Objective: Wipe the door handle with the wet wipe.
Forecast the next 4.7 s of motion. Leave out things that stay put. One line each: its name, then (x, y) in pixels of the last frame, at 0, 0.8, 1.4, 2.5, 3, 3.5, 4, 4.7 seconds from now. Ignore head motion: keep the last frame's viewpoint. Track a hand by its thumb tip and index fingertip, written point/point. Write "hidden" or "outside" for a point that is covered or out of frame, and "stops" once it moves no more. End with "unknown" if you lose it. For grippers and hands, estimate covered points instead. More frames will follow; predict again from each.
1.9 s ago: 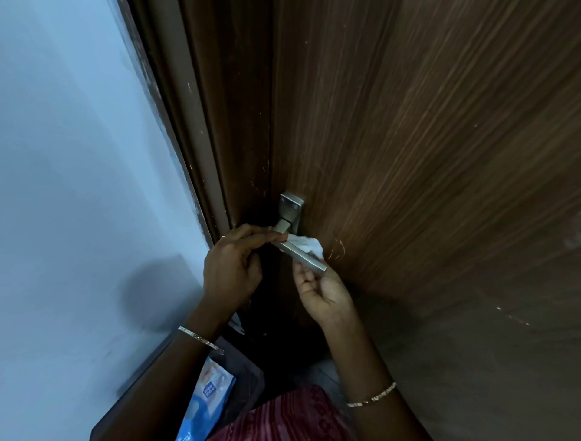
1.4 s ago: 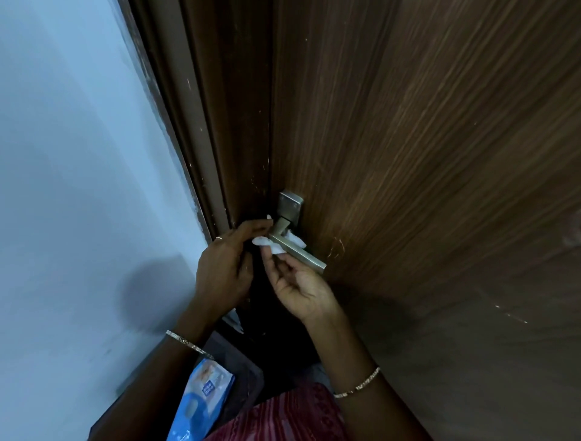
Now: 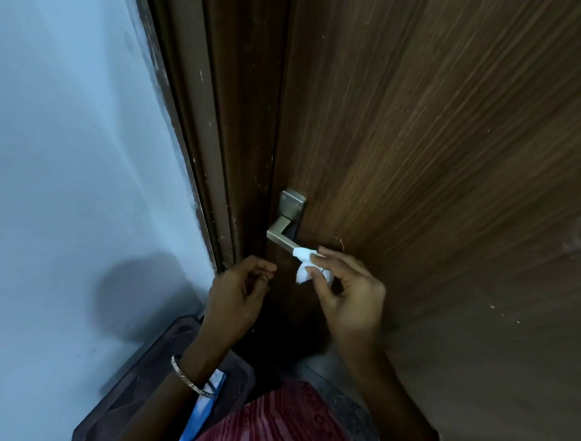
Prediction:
white wet wipe: (310, 265) (330, 225) (339, 177) (269, 222) (277, 232) (279, 214) (273, 229) (311, 257)
left hand: (264, 277)/(276, 269) (281, 273)/(295, 254) (292, 290)/(304, 256) (267, 261)/(276, 250) (270, 225)/(268, 213) (273, 212)/(275, 220) (269, 233)/(271, 236) (303, 258)/(299, 256)
right hand: (314, 267)/(316, 255) (347, 238)/(343, 225) (354, 180)/(350, 166) (275, 249)/(254, 244) (315, 233)/(312, 222) (318, 262)/(315, 248) (318, 263)/(317, 252) (330, 267)/(324, 247)

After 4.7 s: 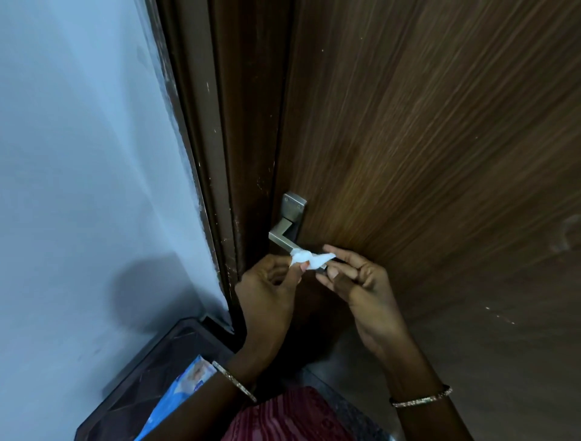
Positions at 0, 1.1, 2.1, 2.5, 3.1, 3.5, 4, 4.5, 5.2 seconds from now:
white wet wipe: (310, 259) (286, 240) (312, 267) (288, 252) (307, 269) (322, 277) (329, 267) (277, 237) (271, 239)
left hand: (302, 260)/(299, 258) (281, 244)/(276, 243) (292, 276)/(295, 272) (268, 267)/(273, 262) (269, 258)/(264, 233) (263, 260)/(267, 229) (268, 256)/(265, 238) (263, 239)/(266, 220) (265, 239)/(268, 229)
right hand: (329, 269)/(323, 250) (326, 273)/(321, 252) (315, 278)/(301, 262) (284, 265)/(286, 257) (322, 279)/(319, 265) (333, 273)/(325, 265) (345, 267)/(340, 248) (318, 248)/(320, 233) (342, 277)/(336, 265)

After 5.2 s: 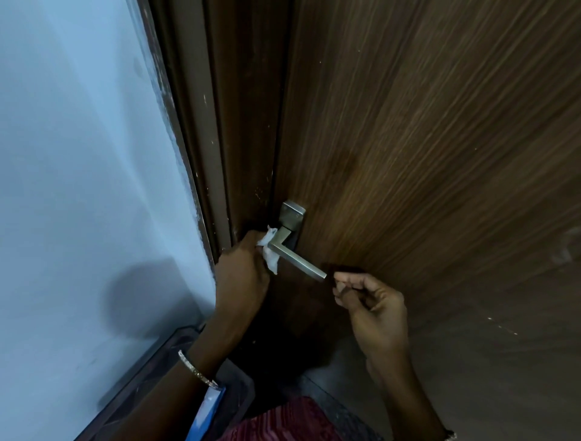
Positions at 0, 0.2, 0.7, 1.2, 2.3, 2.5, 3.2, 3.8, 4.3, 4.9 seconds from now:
white wet wipe: (270, 248) (275, 237) (289, 240) (274, 244) (321, 261) (316, 260) (316, 270) (327, 283) (295, 194) (304, 239)
left hand: (264, 249)/(267, 238) (261, 236)/(266, 226) (281, 254)/(291, 242) (265, 250)/(261, 239) (310, 271)/(313, 259) (304, 269)/(307, 256) (306, 272)/(312, 265) (317, 283)/(322, 283) (275, 267)/(282, 265) (271, 266)/(278, 262)
right hand: (341, 287)/(336, 275) (345, 287)/(338, 273) (343, 294)/(336, 282) (333, 293)/(326, 287) (324, 306)/(317, 301) (334, 299)/(327, 290) (337, 276)/(326, 268) (333, 284)/(328, 278) (291, 217)/(286, 196) (312, 240)/(301, 231)

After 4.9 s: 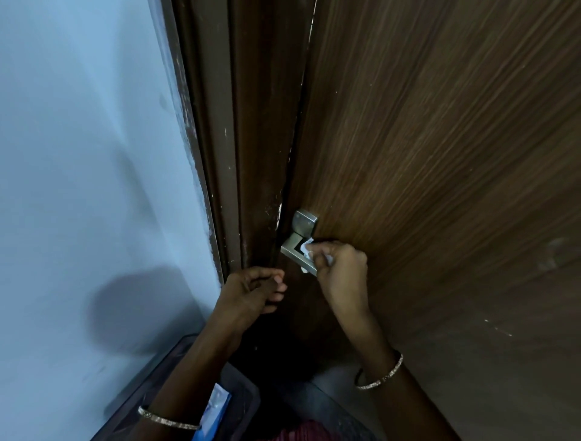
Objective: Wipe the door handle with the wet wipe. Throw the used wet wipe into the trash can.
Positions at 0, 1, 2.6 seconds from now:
white wet wipe: (310, 250) (313, 252) outside
left hand: (278, 276)/(285, 272) (274, 283)/(280, 274) outside
right hand: (317, 251)/(306, 242) (321, 254)/(316, 244) outside

